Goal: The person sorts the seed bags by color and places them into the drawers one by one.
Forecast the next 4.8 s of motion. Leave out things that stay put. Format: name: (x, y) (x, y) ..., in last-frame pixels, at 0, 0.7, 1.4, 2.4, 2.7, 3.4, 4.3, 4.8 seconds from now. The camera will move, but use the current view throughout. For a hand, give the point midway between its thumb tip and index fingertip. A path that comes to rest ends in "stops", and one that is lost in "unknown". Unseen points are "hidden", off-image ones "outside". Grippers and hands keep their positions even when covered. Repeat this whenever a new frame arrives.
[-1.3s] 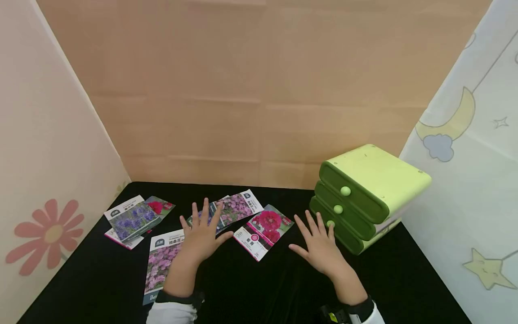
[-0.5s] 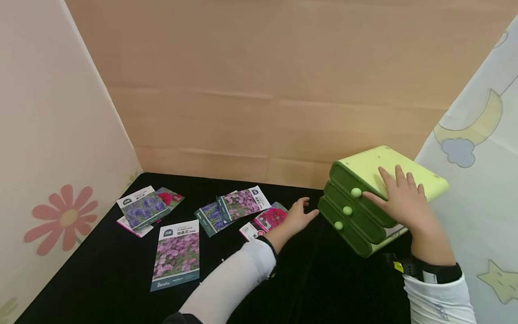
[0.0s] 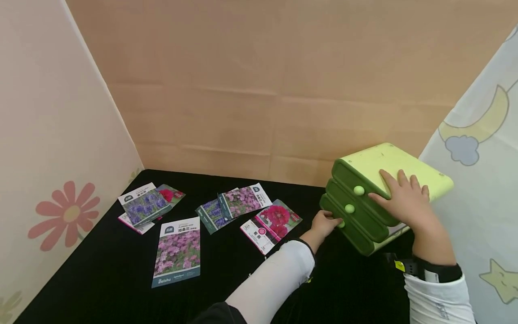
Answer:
green bottom drawer: (346, 229) (347, 226) (344, 227) (335, 233) stops
left hand: (344, 219) (349, 223) (341, 230) (322, 246) (318, 249) (292, 237) (265, 230) (263, 230)

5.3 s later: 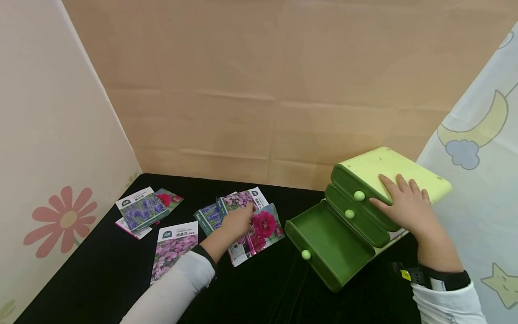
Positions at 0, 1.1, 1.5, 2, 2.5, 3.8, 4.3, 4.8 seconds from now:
red hollyhock seed packet: (256, 234) (268, 228) (273, 236) (274, 240) (276, 242) (326, 240) (323, 235) (322, 235)
left hand: (258, 224) (258, 218) (264, 226) (266, 229) (267, 232) (123, 190) (123, 206) (128, 209)
right hand: (382, 186) (306, 231) (290, 244) (288, 249) (291, 250) (345, 249) (340, 246) (340, 244)

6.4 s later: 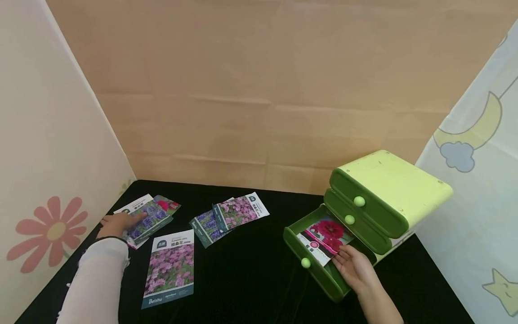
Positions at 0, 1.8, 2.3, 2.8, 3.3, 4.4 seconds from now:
red hollyhock seed packet: (325, 239) (335, 250) stops
red hollyhock seed packet: (163, 208) (133, 209) (126, 184) (168, 180) (231, 215) (272, 257)
purple lavender seed packet: (146, 217) (165, 215) stops
left hand: (127, 216) (127, 203) (111, 179) (154, 173) (218, 204) (261, 240)
right hand: (348, 248) (355, 247) (348, 233) (334, 231) (308, 245) (288, 261)

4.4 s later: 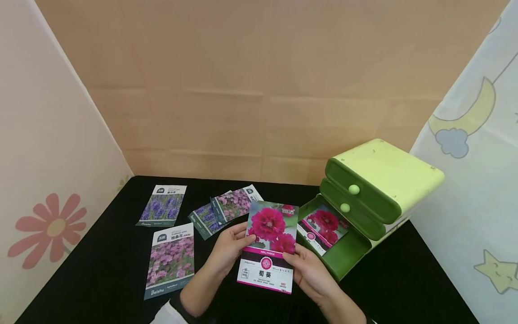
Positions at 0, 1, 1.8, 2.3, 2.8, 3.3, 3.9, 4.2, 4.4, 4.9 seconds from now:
green bottom drawer: (340, 255) (340, 255) (340, 255) (340, 255) (317, 258) (317, 258) (317, 257) (318, 259) (319, 259) (326, 249)
red hollyhock seed packet: (269, 247) (277, 244) (315, 227) (316, 226) (322, 224) (328, 229) stops
left hand: (258, 231) (258, 228) (268, 234) (298, 253) (309, 256) (310, 260) (310, 260) (310, 259) (310, 258) (313, 252)
right hand: (284, 250) (296, 244) (334, 230) (334, 232) (342, 233) (345, 239) (345, 236) (350, 236) (342, 221) (376, 171)

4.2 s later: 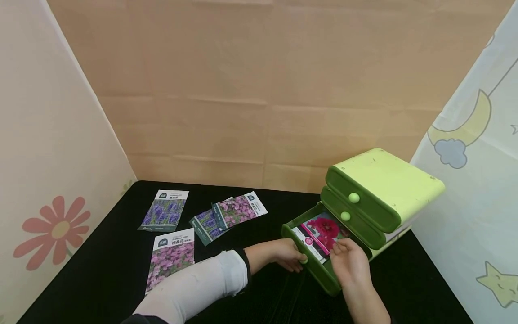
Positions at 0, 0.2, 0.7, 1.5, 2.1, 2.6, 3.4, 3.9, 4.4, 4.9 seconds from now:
green bottom drawer: (317, 265) (318, 263) (325, 253) (335, 241) (343, 235) (345, 237) (364, 260) stops
green middle drawer: (350, 219) (350, 219) (350, 219) (350, 219) (350, 219) (350, 219) (351, 220) (351, 220) (345, 223) (339, 227)
left hand: (310, 267) (310, 266) (313, 259) (329, 248) (344, 237) (344, 236) (354, 219) (354, 220) (343, 225) (331, 232)
right hand: (351, 244) (342, 228) (375, 178) (390, 177) (390, 177) (390, 176) (385, 177) (375, 184) (375, 184) unknown

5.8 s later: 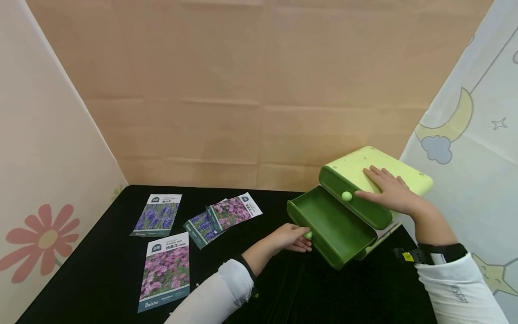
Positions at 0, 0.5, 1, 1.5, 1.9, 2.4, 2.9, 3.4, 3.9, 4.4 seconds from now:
pink cosmos seed packet: (234, 212) (234, 212) (234, 212) (236, 211) (235, 210) (235, 208) (236, 206) (239, 200) (245, 199) (261, 215)
left hand: (317, 238) (293, 223) (239, 195) (228, 206) (228, 209) (227, 209) (230, 204) (233, 200) (240, 201) (255, 217)

